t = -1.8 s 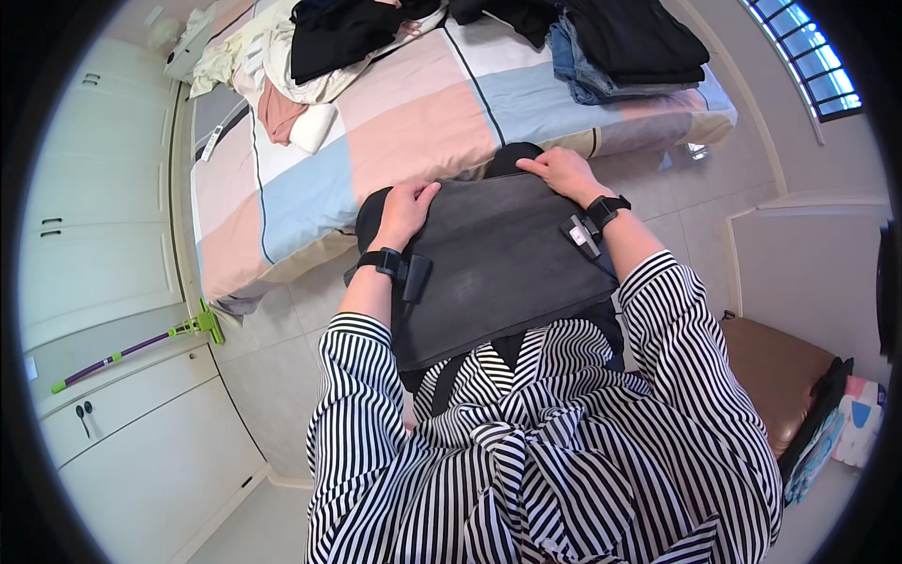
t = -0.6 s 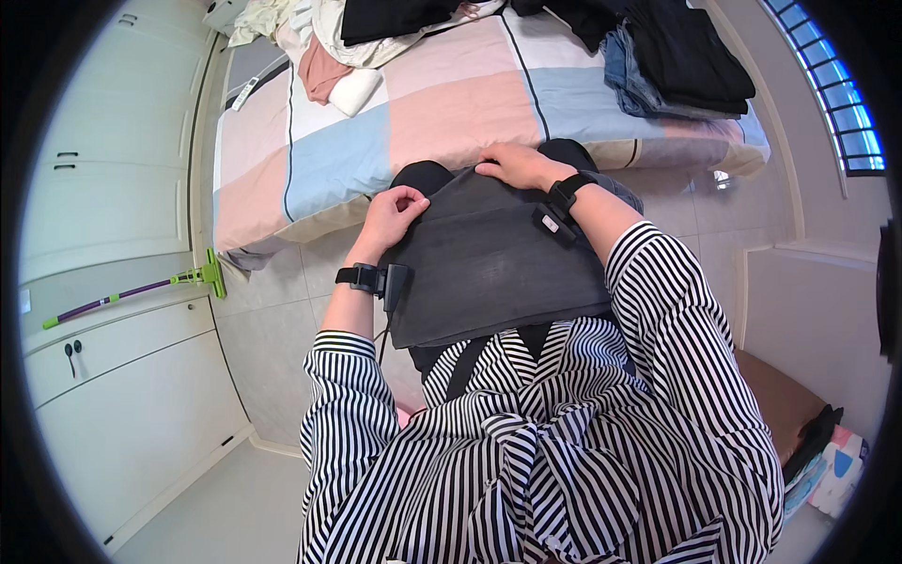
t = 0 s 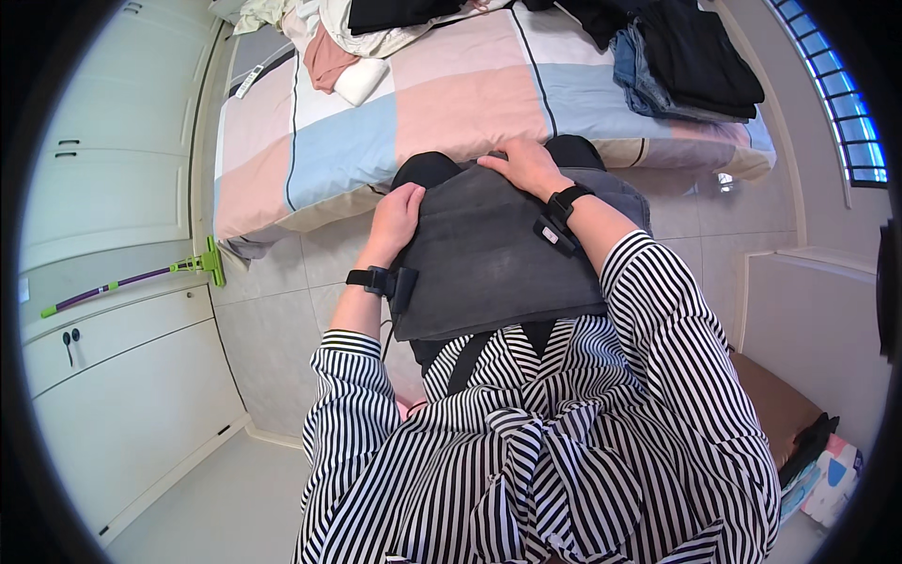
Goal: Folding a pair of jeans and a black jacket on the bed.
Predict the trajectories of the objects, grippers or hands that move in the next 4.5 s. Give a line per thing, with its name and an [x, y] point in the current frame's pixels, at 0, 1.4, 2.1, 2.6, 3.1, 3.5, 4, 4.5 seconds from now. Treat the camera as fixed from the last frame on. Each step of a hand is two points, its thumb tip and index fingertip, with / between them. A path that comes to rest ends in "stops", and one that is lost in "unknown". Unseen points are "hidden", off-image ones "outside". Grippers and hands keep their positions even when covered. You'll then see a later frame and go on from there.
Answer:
dark gray jeans: [505, 254] [501, 250] [512, 243] [511, 242] [510, 247] [497, 250] [583, 235] [579, 234]
left hand: [423, 185]/[421, 190] [390, 234]/[379, 226] [439, 251]/[417, 216] [390, 265]/[381, 267] [378, 270]/[385, 266] [383, 266]/[381, 241] [577, 212]/[538, 146] [548, 146]/[544, 125]
right hand: [479, 159]/[498, 152] [529, 226]/[515, 194] [596, 241]/[598, 208] [594, 294]/[600, 256] [563, 238]/[547, 208] [538, 208]/[517, 207] [516, 316]/[518, 270] [549, 268]/[522, 278]

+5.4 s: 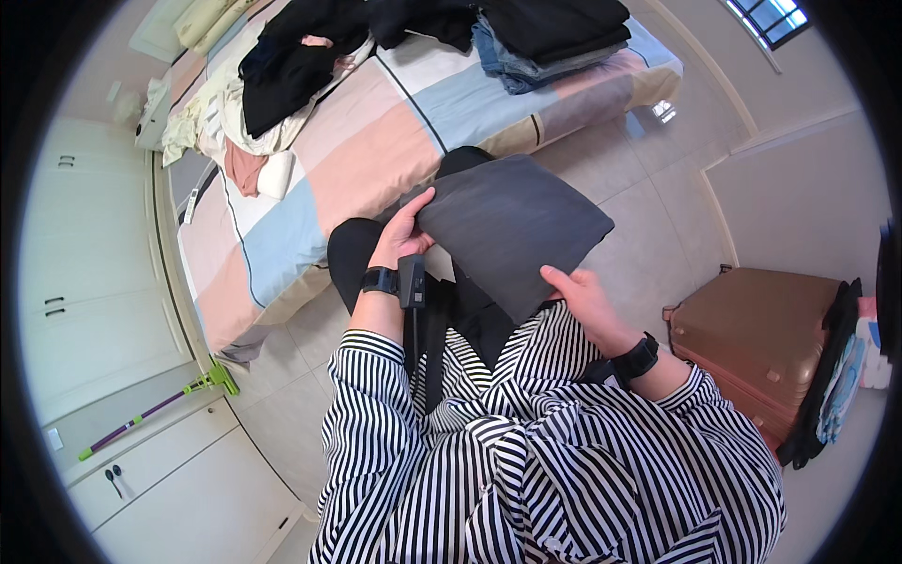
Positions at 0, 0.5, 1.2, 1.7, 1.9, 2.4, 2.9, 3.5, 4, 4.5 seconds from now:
dark gray jeans: [517, 230] [495, 175] [433, 236] [452, 250] [451, 247] [446, 241] [453, 237] [456, 234] stops
left hand: [431, 186]/[441, 188] [399, 171]/[403, 164] [373, 300]/[366, 299] [396, 321]/[393, 333] [392, 313]/[390, 326] [391, 304]/[391, 318] [392, 293]/[391, 307] [413, 264]/[399, 243] [417, 233]/[385, 214] [418, 225]/[424, 240]
right hand: [544, 266]/[537, 278] [571, 183]/[556, 185] [488, 216]/[494, 211] [514, 226]/[523, 229] [516, 218]/[531, 231] [498, 216]/[504, 209] [509, 210]/[517, 206] [521, 209]/[524, 199] [523, 217]/[521, 193] [480, 205]/[475, 166]

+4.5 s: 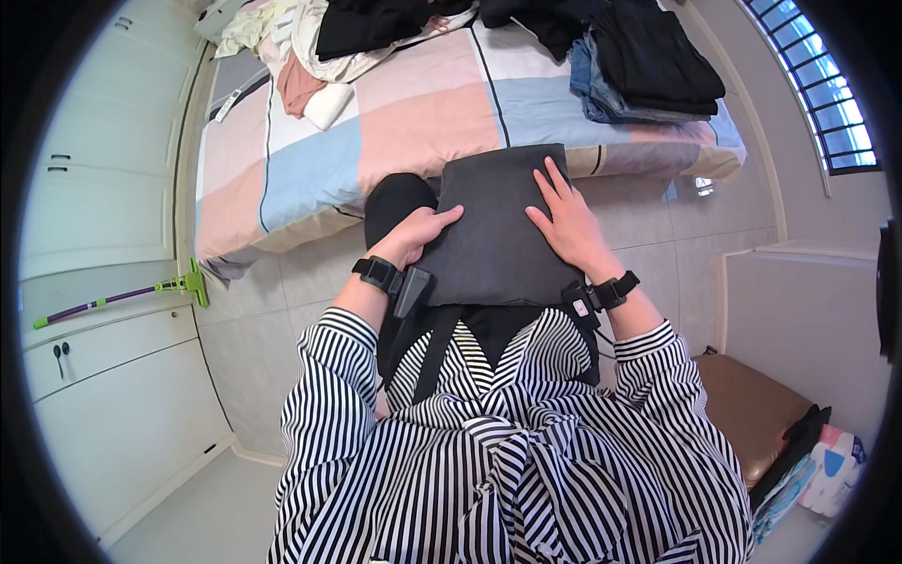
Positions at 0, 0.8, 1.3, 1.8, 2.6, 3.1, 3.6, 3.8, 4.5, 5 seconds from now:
dark gray jeans: [499, 228] [547, 234] [536, 246] [534, 250] [534, 246] [536, 246] [535, 242] stops
left hand: [462, 205]/[458, 221] [507, 220]/[504, 195] [487, 218]/[488, 221] [527, 213]/[524, 170] [507, 230]/[497, 180] [471, 305]/[471, 259] [441, 297]/[436, 281] [440, 293]/[438, 290] [423, 288]/[425, 292] [501, 313]/[521, 271]
right hand: [531, 208]/[539, 171] [621, 218]/[608, 214] [604, 231]/[589, 229] [597, 227]/[588, 225] [572, 224]/[593, 185] [566, 298]/[578, 253] [570, 325]/[573, 282] [550, 328]/[548, 288] stops

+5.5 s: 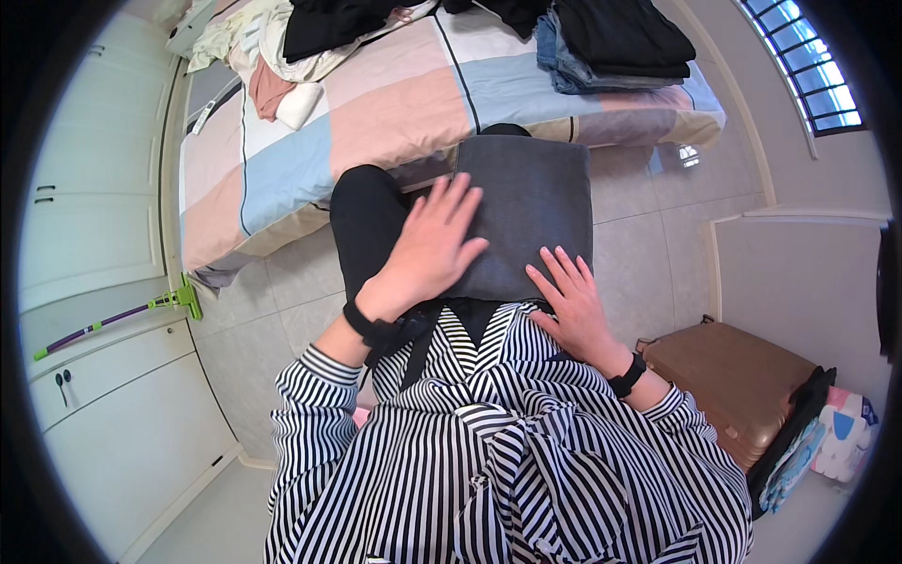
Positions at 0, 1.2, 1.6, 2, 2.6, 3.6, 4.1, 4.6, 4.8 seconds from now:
dark gray jeans: [521, 217] [520, 216] [592, 74] [637, 14] [619, 20] [630, 25] [627, 3] stops
left hand: [476, 238]/[470, 188] [474, 184]/[477, 184] [542, 47]/[537, 49] outside [605, 23]/outside [582, 80]/[579, 60] [413, 90]/[413, 91] [421, 95]/[423, 96] [424, 93]/[428, 93]
right hand: [533, 311]/[530, 265] [574, 200]/[562, 202] [645, 69]/[635, 73] [676, 1]/[674, 13] [648, 6]/outside [618, 3]/outside outside outside outside

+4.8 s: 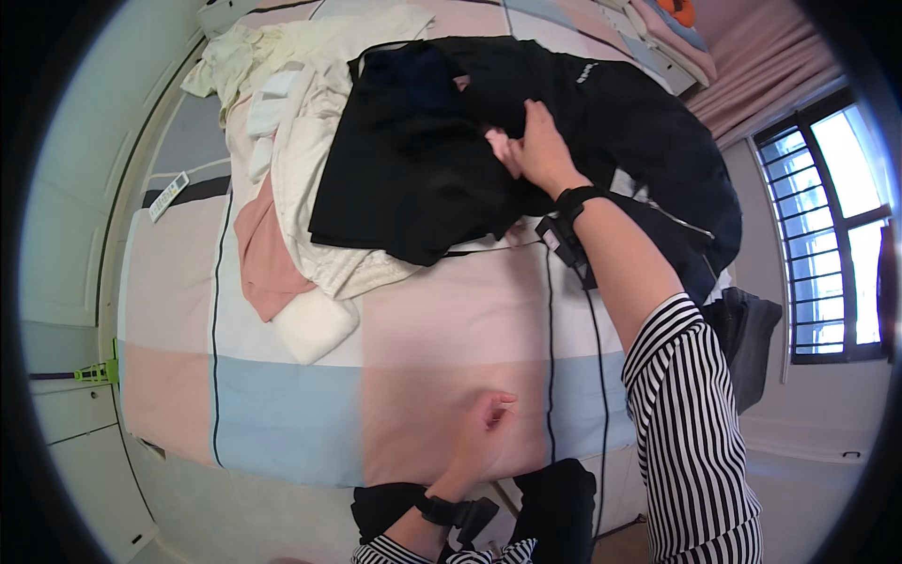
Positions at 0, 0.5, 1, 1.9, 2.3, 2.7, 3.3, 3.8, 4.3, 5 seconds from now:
black trousers: [510, 102] [523, 109] [577, 176] outside outside outside outside outside outside outside
left hand: [511, 404]/[511, 396] [521, 405]/[520, 394] [496, 405]/[497, 398] outside unknown
right hand: [512, 135]/[532, 99] [547, 145]/[561, 145] [653, 315]/[662, 320] outside outside outside outside outside/[628, 562] outside/[628, 543] outside

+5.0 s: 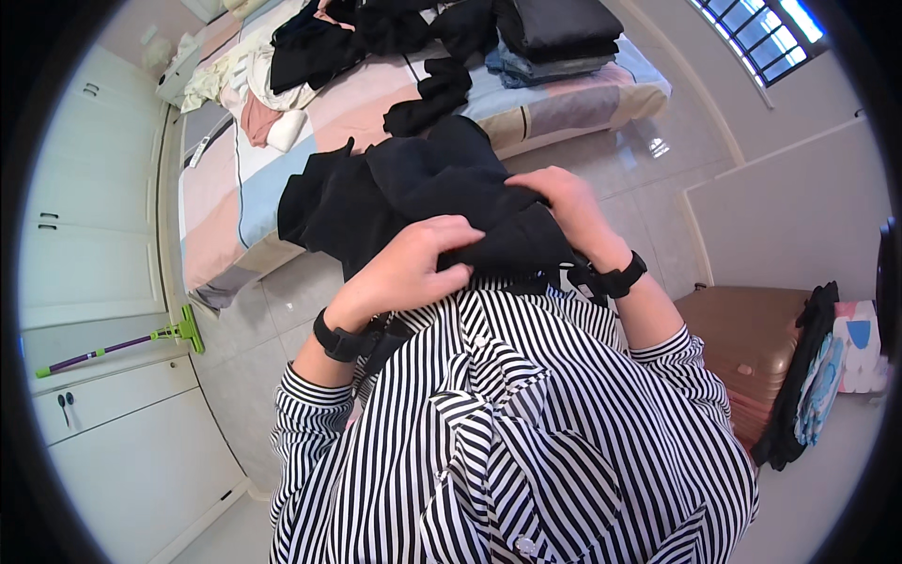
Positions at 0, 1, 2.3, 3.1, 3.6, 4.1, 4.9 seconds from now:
black trousers: [423, 195] [457, 205] [471, 187] [452, 200] [447, 204] [318, 155] [417, 162]
left hand: [462, 267]/[482, 234] [486, 355]/[528, 299] [470, 281]/[452, 264] [334, 301]/[326, 299] [373, 291]/[367, 263] [170, 244]/[153, 225] [456, 233]/[443, 201]
right hand: [533, 200]/[520, 174] [547, 206]/[559, 172] [591, 159]/[591, 137] [613, 173]/[612, 165] [597, 186]/[577, 159] [591, 3]/outside [509, 104]/[491, 102]

